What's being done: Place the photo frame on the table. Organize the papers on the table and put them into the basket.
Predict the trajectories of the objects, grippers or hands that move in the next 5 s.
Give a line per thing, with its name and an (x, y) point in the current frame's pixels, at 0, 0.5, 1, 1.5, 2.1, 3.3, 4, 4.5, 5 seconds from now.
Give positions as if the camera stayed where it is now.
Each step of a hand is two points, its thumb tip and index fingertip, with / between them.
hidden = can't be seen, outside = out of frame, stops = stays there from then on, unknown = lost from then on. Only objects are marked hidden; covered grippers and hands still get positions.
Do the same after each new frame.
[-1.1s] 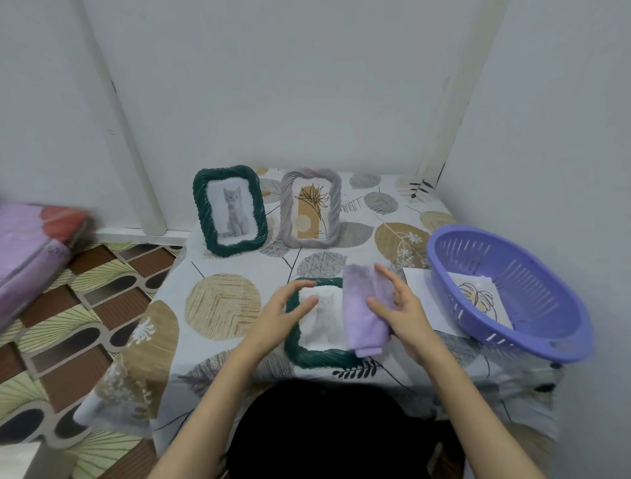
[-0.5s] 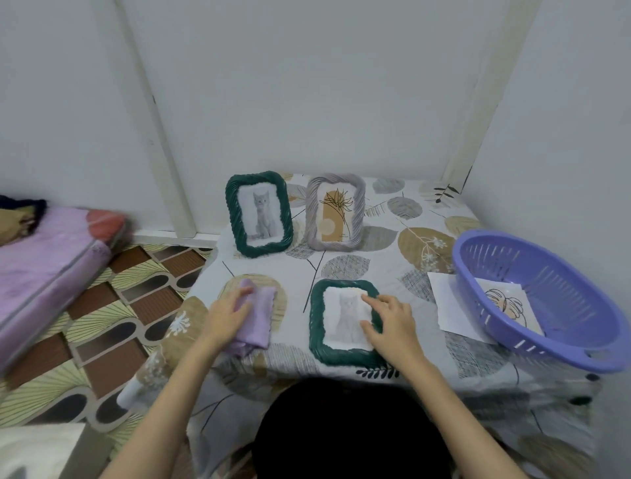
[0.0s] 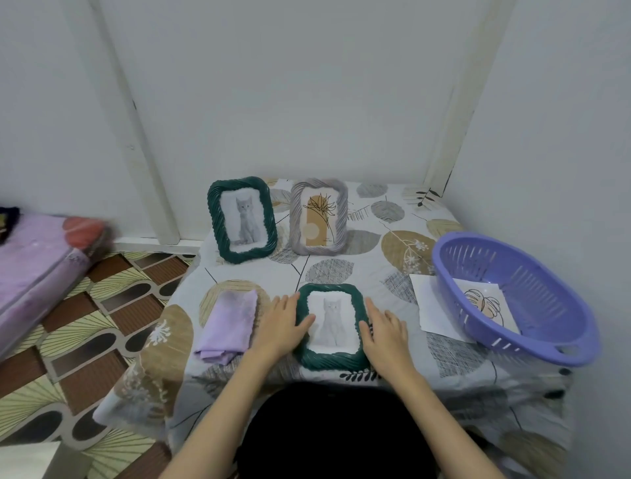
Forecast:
green photo frame with cat picture: (331, 327) (336, 305) (350, 297) (377, 257) (397, 224) stops
stack of printed papers: (436, 307) (436, 307) (436, 307) (436, 307) (436, 307) (436, 307) (442, 310) (443, 312) (377, 250)
purple plastic basket: (514, 298) (514, 298) (514, 298) (514, 298) (514, 298) (514, 298) (508, 299) (510, 301) (487, 295)
left hand: (311, 312)/(297, 289) (311, 291)/(297, 255) (323, 279)/(315, 237) (354, 239)/(351, 198) (379, 212)/(383, 181) (375, 227)/(379, 208) (435, 311)/(424, 277) (435, 297)/(435, 287) (361, 256)/(365, 234)
right hand: (363, 320)/(369, 295) (368, 318)/(384, 275) (367, 298)/(388, 247) (408, 238)/(407, 193) (422, 197)/(418, 182) (453, 224)/(457, 200) (568, 310)/(563, 283) (571, 312)/(564, 282) (546, 305)/(540, 278)

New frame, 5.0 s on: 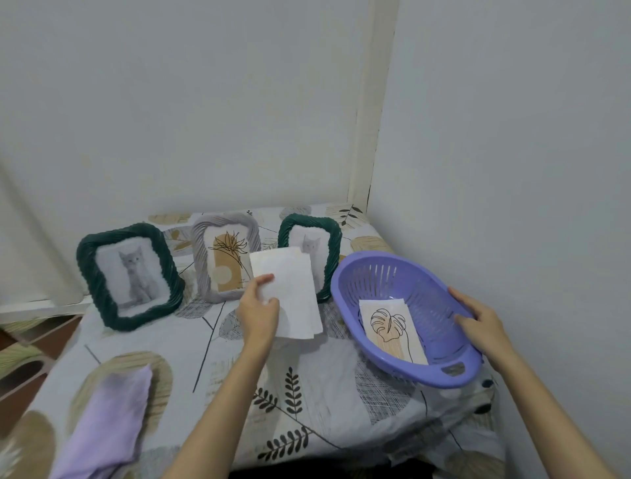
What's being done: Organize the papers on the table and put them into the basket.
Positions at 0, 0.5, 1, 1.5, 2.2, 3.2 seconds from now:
stack of printed papers: (287, 292) (272, 318) (267, 327) (267, 331) (392, 281) (402, 323)
left hand: (271, 301)/(272, 276) (265, 325)/(233, 291) (252, 325)/(235, 305) (247, 347)/(245, 320) (381, 299)/(376, 269) (364, 310)/(342, 280)
right hand: (458, 319)/(450, 291) (291, 315)/(280, 291) (284, 317)/(291, 282) (283, 342)/(290, 303) (419, 296)/(404, 270) (472, 318)/(460, 305)

